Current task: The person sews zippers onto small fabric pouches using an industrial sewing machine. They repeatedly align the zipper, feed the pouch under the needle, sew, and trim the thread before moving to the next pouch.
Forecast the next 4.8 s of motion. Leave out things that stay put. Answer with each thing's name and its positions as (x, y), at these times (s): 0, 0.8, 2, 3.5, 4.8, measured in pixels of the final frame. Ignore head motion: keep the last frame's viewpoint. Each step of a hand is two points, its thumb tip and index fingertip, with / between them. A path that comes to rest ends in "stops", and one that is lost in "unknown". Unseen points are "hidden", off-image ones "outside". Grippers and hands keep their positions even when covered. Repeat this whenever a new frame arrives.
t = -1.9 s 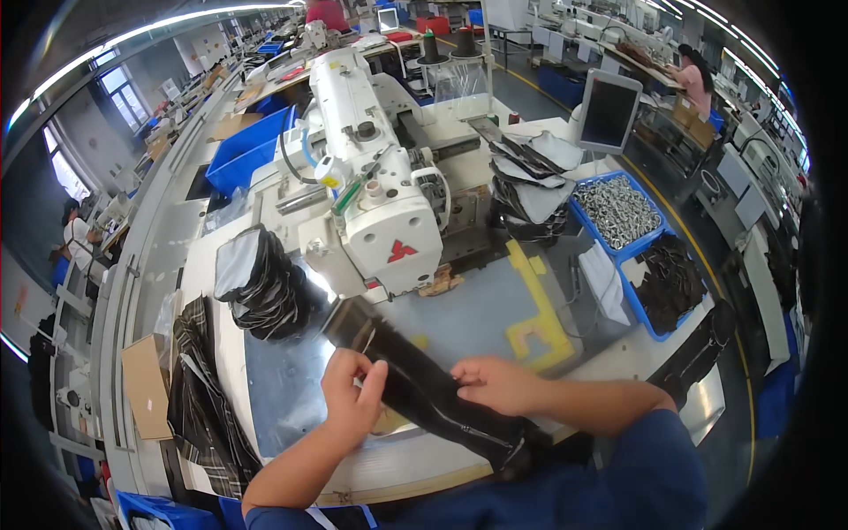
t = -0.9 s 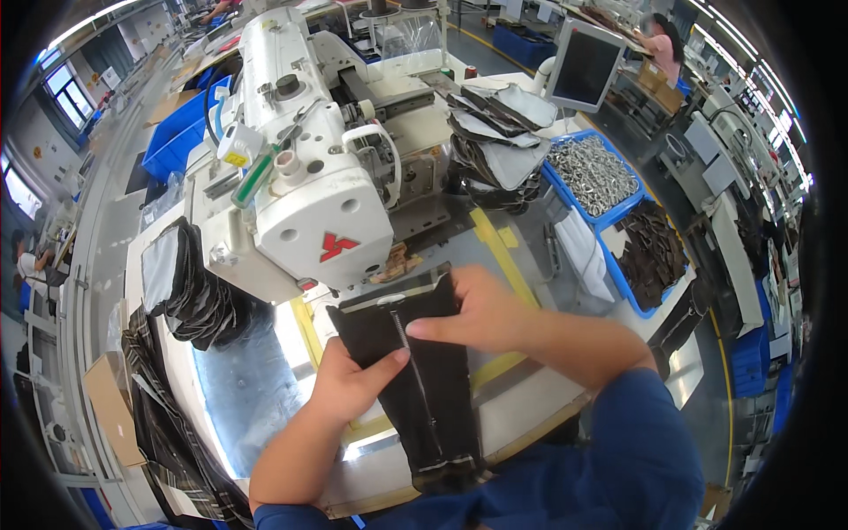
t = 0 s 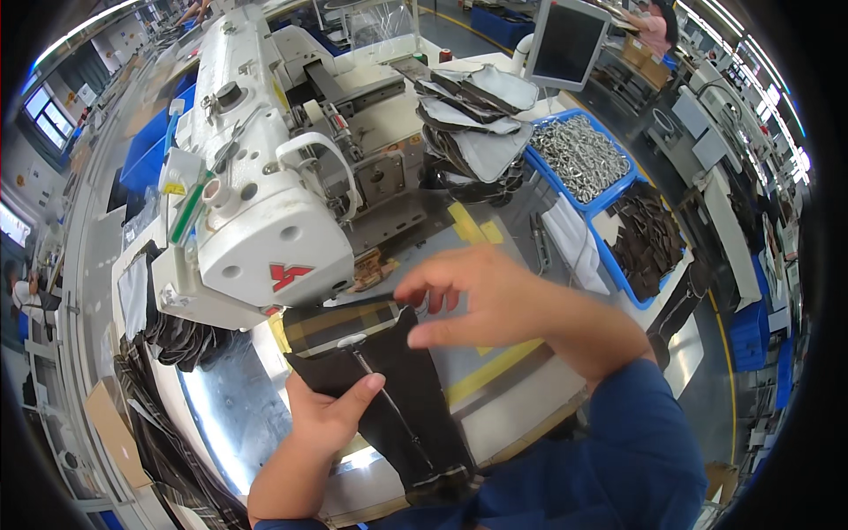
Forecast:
dark zippered pouch with plaid panel: (387, 395) (414, 373) (408, 386) (386, 416) (380, 406)
left hand: (379, 374)/(360, 341) (420, 412)/(410, 381) (402, 435)/(417, 434) (406, 456)/(413, 467) (366, 437)/(376, 430)
right hand: (414, 310)/(427, 307) (434, 357)/(385, 340) (408, 414)/(379, 380) (439, 425)/(432, 416) (433, 440)/(421, 433)

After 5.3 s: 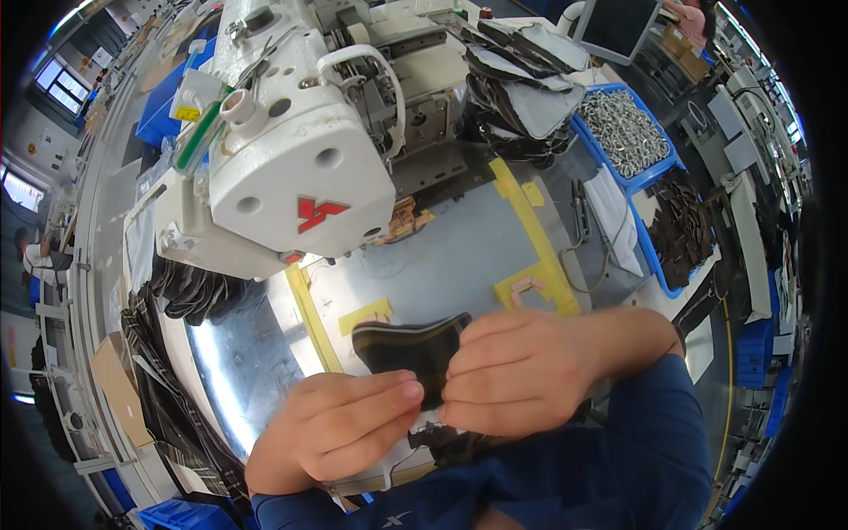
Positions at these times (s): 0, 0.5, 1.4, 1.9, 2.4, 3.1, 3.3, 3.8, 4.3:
dark zippered pouch with plaid panel: (417, 368) (431, 356) (447, 346) (452, 352) (453, 354) (454, 345) (455, 348) (449, 334) (446, 332)
left hand: (404, 403)/(407, 413) (420, 409)/(423, 390) (445, 328)/(413, 268) (446, 345)/(411, 260) (450, 345)/(414, 261) (451, 346)/(414, 259) (450, 347)/(413, 262) (435, 343)/(407, 271) (434, 340)/(415, 277)
right hand: (469, 417)/(452, 407) (464, 403)/(454, 386) (423, 249)/(438, 240) (430, 304)/(424, 266) (432, 306)/(426, 265) (432, 308)/(425, 263) (432, 308)/(424, 265) (467, 290)/(470, 256) (661, 225)/(668, 220)

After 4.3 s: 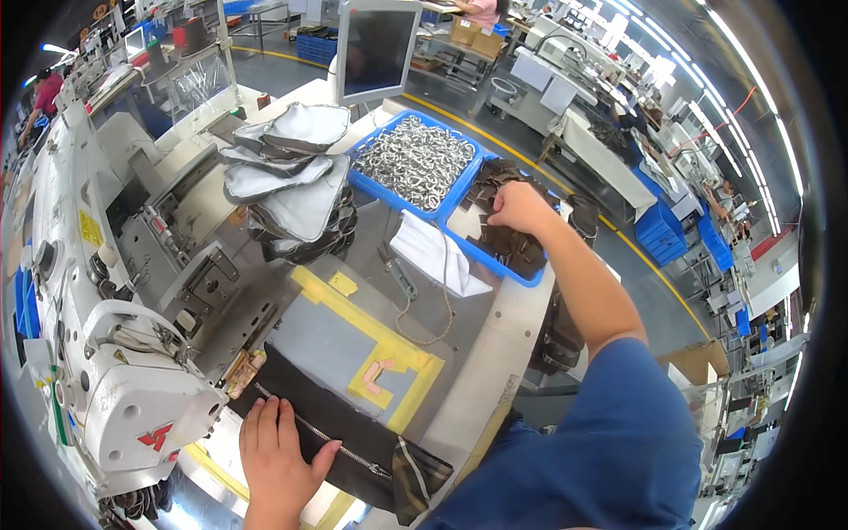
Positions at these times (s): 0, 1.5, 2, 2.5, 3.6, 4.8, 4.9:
dark zippered pouch with plaid panel: (338, 437) (342, 445) (345, 446) (342, 442) (329, 459) (338, 439) (336, 438)
left hand: (333, 448)/(283, 407) (343, 443)/(289, 412) (342, 448)/(269, 402) (337, 451)/(268, 402) (324, 455)/(255, 412) (317, 437)/(270, 405) (320, 434)/(278, 405)
right hand: (492, 222)/(498, 212) (291, 392)/(276, 385) (290, 393)/(283, 390) (302, 390)/(290, 387) (280, 401)/(271, 396) (371, 231)/(366, 226) (427, 183)/(421, 176)

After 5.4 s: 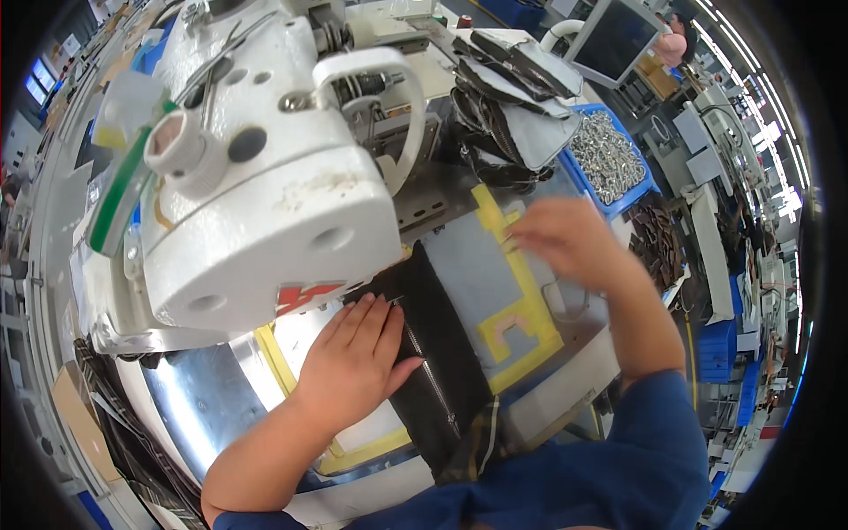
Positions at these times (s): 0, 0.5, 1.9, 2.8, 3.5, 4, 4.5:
dark zippered pouch with plaid panel: (431, 371) (438, 376) (437, 374) (409, 389) (411, 396) (415, 402) (420, 407)
small metal ring: (507, 238) (395, 291) hidden hidden hidden hidden hidden
left hand: (413, 361)/(396, 312) (418, 364)/(396, 302) (419, 365)/(392, 296) (387, 345)/(360, 297) (390, 347)/(362, 295) (412, 372)/(357, 297) (424, 391)/(355, 300)
right hand: (522, 243)/(513, 235) (416, 297)/(411, 287) (422, 298)/(406, 278) (392, 304)/(390, 295) (399, 317)/(385, 290) (393, 345)/(379, 287) (391, 363)/(376, 288)

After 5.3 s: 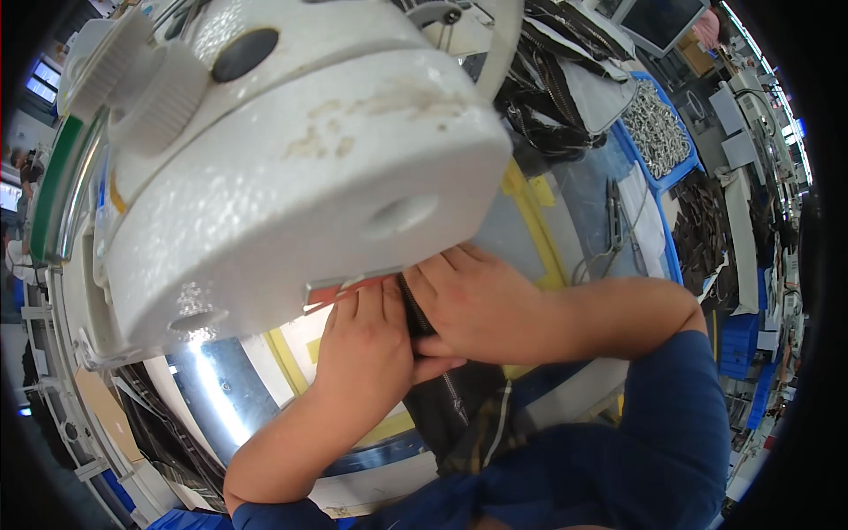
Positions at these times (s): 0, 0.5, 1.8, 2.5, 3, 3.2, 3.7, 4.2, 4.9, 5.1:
dark zippered pouch with plaid panel: (450, 391) (441, 369) (452, 384) stops
gray-lined fabric piece: hidden hidden (433, 367) (436, 374) (442, 376) (442, 379) (435, 374) (404, 323) (392, 313) (391, 315)
left hand: (449, 358)/(392, 272) (417, 352)/(371, 283) (389, 327)/(383, 312) (392, 335)/(390, 319) (395, 335)/(392, 324) (398, 335)/(396, 326) (393, 325)/(388, 317) (349, 263)/(338, 247) (338, 265)/(330, 246) (340, 265)/(330, 244)
right hand: (423, 339)/(412, 254) (417, 340)/(407, 251) (438, 326)/(423, 296) (436, 330)/(431, 323) (433, 330)/(429, 318) (427, 329)/(421, 316) (427, 313)/(427, 306) (401, 244)/(416, 237) (397, 239)/(408, 231) (417, 234)/(407, 228)

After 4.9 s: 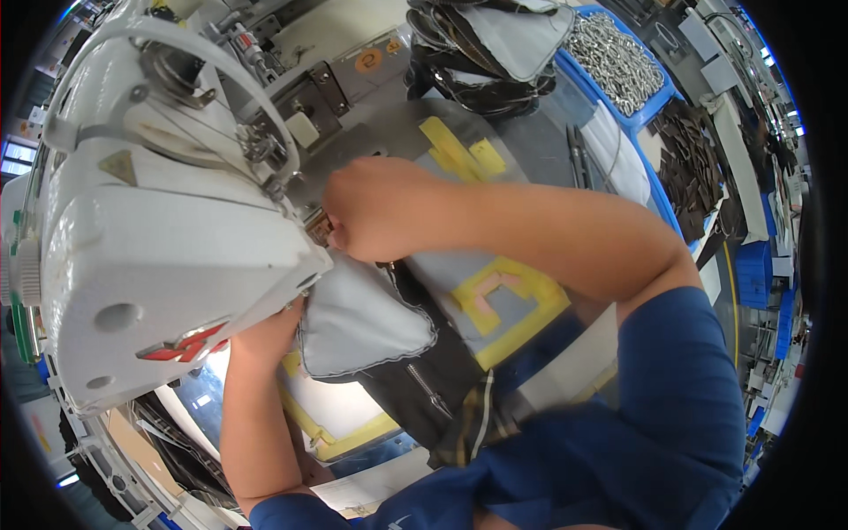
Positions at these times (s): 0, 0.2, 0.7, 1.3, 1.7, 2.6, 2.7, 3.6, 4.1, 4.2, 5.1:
gray-lined fabric piece: (360, 315) (360, 317) (370, 315) (377, 308) (390, 303) (382, 308) (380, 308) (390, 317) (389, 317) (389, 317) (388, 294)
left hand: (302, 277)/(289, 261) (304, 276)/(290, 259) (308, 273)/(296, 258) (310, 276)/(298, 261) (313, 282)/(299, 262) (336, 370)/(300, 339) (381, 378)/(337, 349) (397, 378)/(356, 312) (397, 381)/(374, 305) (397, 381)/(374, 305) (406, 382)/(392, 305)
right hand: (347, 242)/(359, 230) (364, 232)/(357, 227) (362, 229)/(364, 222) (363, 222)/(376, 216) (365, 216)/(375, 208) (371, 228)/(386, 216) (365, 224)/(381, 211) (368, 222)/(330, 219) (358, 238)/(335, 234) (354, 240)/(331, 235) (370, 216)/(379, 206)

